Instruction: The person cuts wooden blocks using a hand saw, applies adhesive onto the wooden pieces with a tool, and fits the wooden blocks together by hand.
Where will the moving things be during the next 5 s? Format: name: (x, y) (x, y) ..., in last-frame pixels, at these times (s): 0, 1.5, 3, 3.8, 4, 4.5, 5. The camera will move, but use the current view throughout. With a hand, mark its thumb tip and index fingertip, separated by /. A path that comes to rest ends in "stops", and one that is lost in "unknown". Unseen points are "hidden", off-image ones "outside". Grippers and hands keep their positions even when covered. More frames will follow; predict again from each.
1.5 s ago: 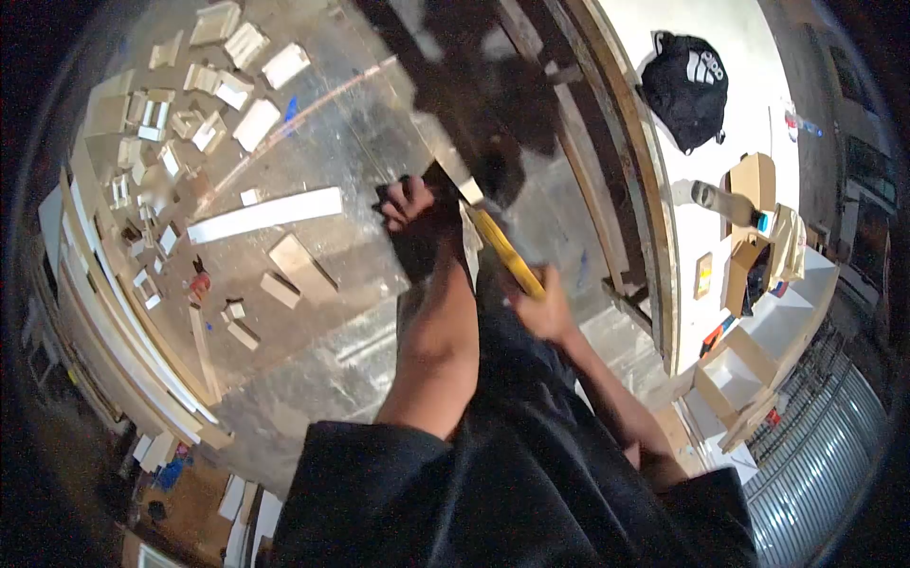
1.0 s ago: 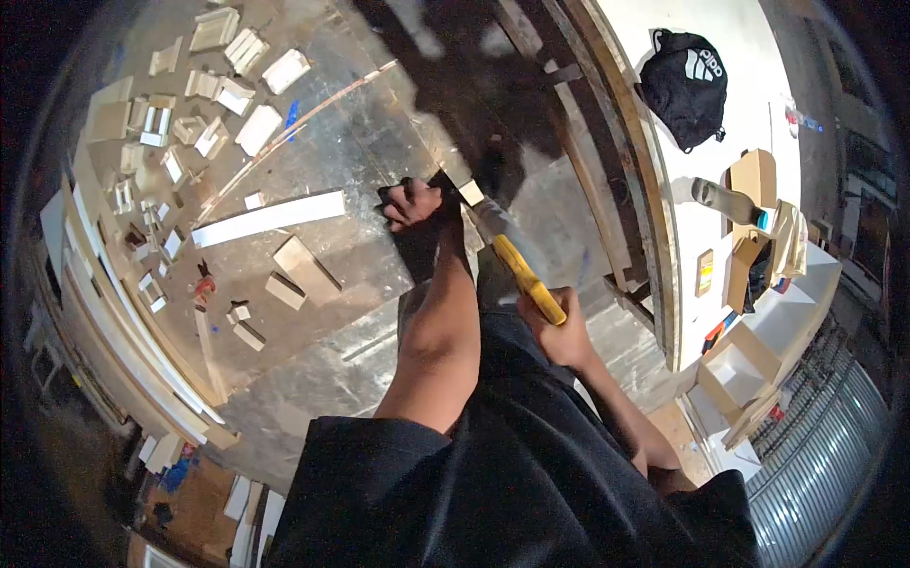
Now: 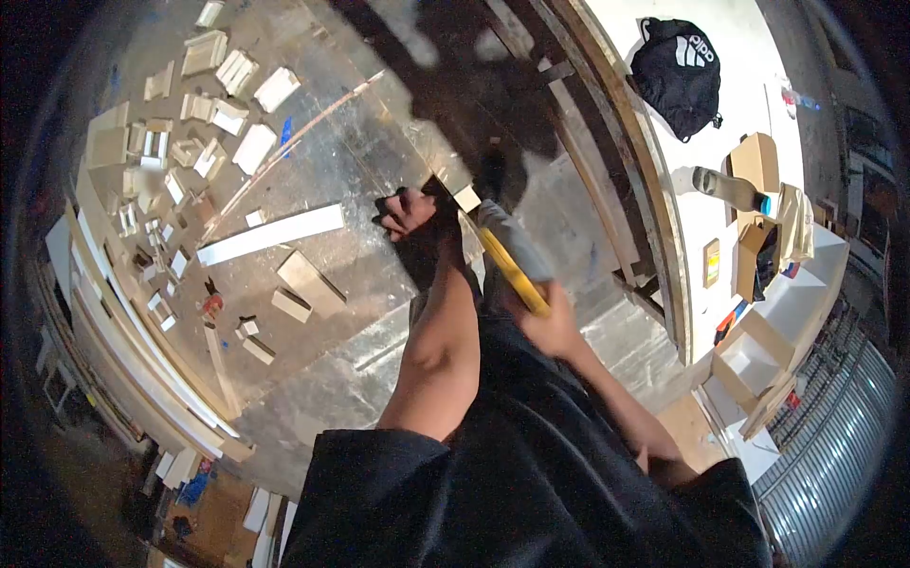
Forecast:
hand saw with yellow handle: (493, 244) (510, 256) (492, 230) (503, 267) (502, 242) (512, 268) (500, 259)
small light wooden block: (461, 202) (460, 201) (442, 176) stops
left hand: (429, 196)/(422, 195) (429, 200)/(424, 201) (409, 168)/(406, 168) stops
right hand: (510, 311)/(531, 296) (528, 313)/(545, 314) (506, 285)/(523, 292) (529, 319)/(542, 308) (524, 307)/(552, 296) (531, 338)/(545, 327) (517, 319)/(530, 320)

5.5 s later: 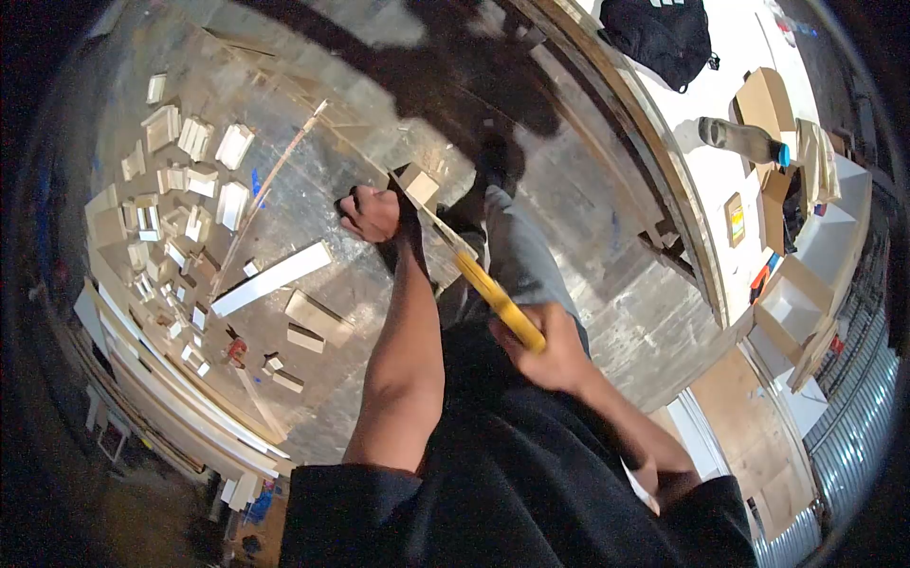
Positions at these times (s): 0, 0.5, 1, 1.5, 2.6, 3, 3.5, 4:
hand saw with yellow handle: (475, 273) (479, 282) (465, 272) (468, 269) (493, 291) (445, 219) (444, 253) (495, 151)
left hand: (371, 195)/(374, 192) (378, 191)/(375, 190) (374, 194)/(373, 193) (374, 195)/(373, 194) (380, 196)/(374, 195) (381, 194)/(375, 197) (391, 195)/(381, 198) (376, 197)/(373, 197)
right hand: (499, 343)/(516, 343) (496, 332)/(515, 334) (498, 333)/(515, 336) (491, 333)/(512, 333) (511, 352)/(523, 346) (466, 220)/(512, 219) (485, 314)/(510, 259) (489, 194)/(510, 203)

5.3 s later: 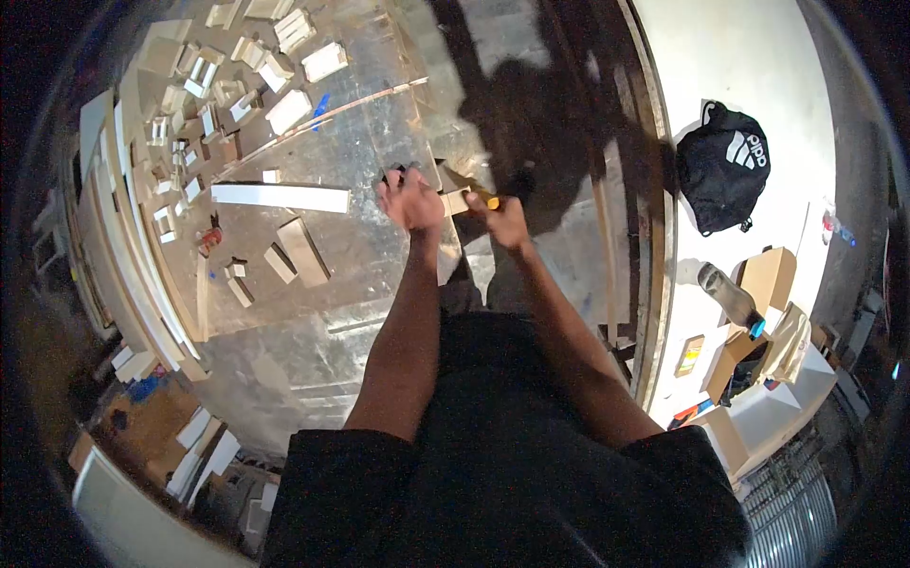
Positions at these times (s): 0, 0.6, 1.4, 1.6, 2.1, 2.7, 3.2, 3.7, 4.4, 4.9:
hand saw with yellow handle: (472, 187) (471, 245) (448, 234) (440, 236) (444, 264) (453, 291) (457, 296) (458, 304) (460, 304) (470, 327)
right hand: (471, 196)/(481, 214) (486, 293)/(503, 285) (448, 276)/(470, 278) (439, 272)/(465, 276) (446, 310)/(476, 311) (454, 339)/(489, 330) (460, 349)/(477, 343) (460, 358)/(470, 362) (453, 363)/(469, 368) (466, 402)/(484, 391)

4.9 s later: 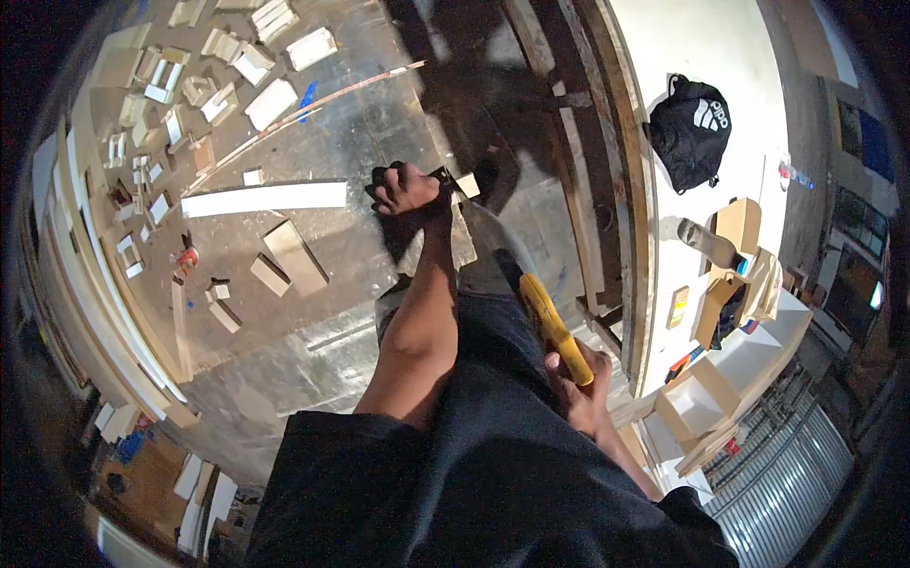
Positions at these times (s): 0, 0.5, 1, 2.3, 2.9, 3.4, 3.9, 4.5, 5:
hand saw with yellow handle: (530, 291) (546, 172) (468, 163) (469, 169) (472, 169) (540, 192) (492, 232) (489, 225) (499, 256)
left hand: (418, 166)/(412, 176) (419, 169)/(417, 173) (422, 171)/(420, 170) (421, 172)/(418, 172) (422, 174)/(421, 173) (420, 175)/(414, 171) (424, 181)/(414, 175) (404, 189)/(402, 196) (426, 180)/(417, 184)
right hand: (546, 365)/(553, 352) (528, 210)/(538, 216) (467, 174)/(469, 183) (465, 177)/(468, 185) (468, 180)/(478, 194) (545, 226)/(541, 239) (507, 270)/(504, 286) (504, 273)/(515, 266) (507, 302)/(514, 299)

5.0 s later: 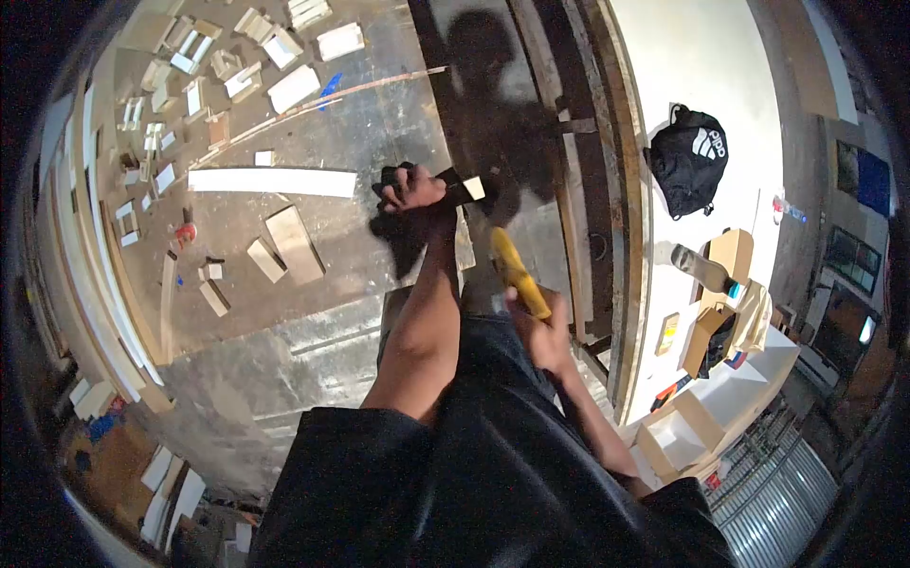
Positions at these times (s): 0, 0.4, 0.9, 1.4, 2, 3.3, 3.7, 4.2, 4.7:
hand saw with yellow handle: (503, 250) (488, 255) (494, 266) (484, 286) (458, 300) (464, 305) (467, 314) (451, 315) (462, 325)
small light wooden block: (468, 189) (466, 197) (473, 201) (469, 199) (438, 220) (436, 204) stops
left hand: (435, 180)/(425, 182) (422, 186)/(414, 188) (437, 173)/(438, 159) (425, 169)/(427, 156) (397, 188)/(393, 178) (398, 177)/(396, 168) (402, 175)/(399, 165) stops
right hand: (509, 295)/(515, 296) (487, 305)/(495, 319) (487, 315)/(494, 330) (475, 346)/(486, 351) (456, 349)/(463, 350) (458, 357)/(464, 350) (463, 362)/(466, 360) (452, 360)/(458, 358) (458, 374)/(460, 373)

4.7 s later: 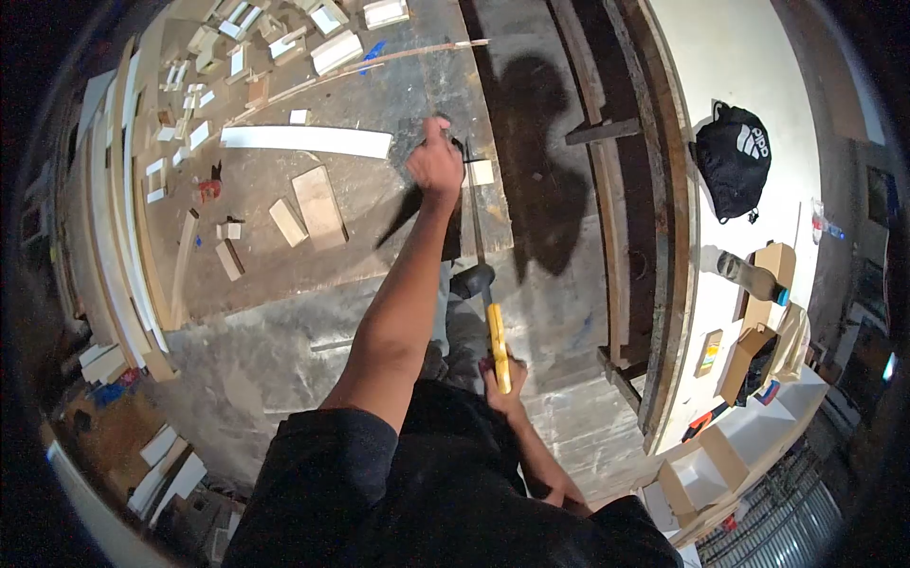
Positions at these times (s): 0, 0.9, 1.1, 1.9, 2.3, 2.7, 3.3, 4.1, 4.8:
hand saw with yellow handle: (493, 308) (524, 290) (539, 268) (562, 224) (560, 238) (556, 242) (569, 266) (556, 267) (642, 282)
small light wooden block: (476, 173) (508, 171) (507, 167) (517, 172) (515, 176) (514, 178) stops
left hand: (441, 136)/(441, 123) (474, 140)/(476, 127) (471, 132)/(474, 118) (480, 141)/(478, 125) (471, 144)/(473, 130) (473, 145)/(474, 130) (478, 153)/(477, 138) (480, 150)/(482, 141) (483, 154)/(481, 145)
right hand: (483, 365)/(486, 364) (515, 371)/(519, 372) (533, 354)/(538, 356) (575, 286)/(573, 289) (568, 292)/(565, 302) (559, 303)/(556, 306) (577, 337)/(573, 343) (565, 338)/(567, 337) (620, 348)/(614, 363)

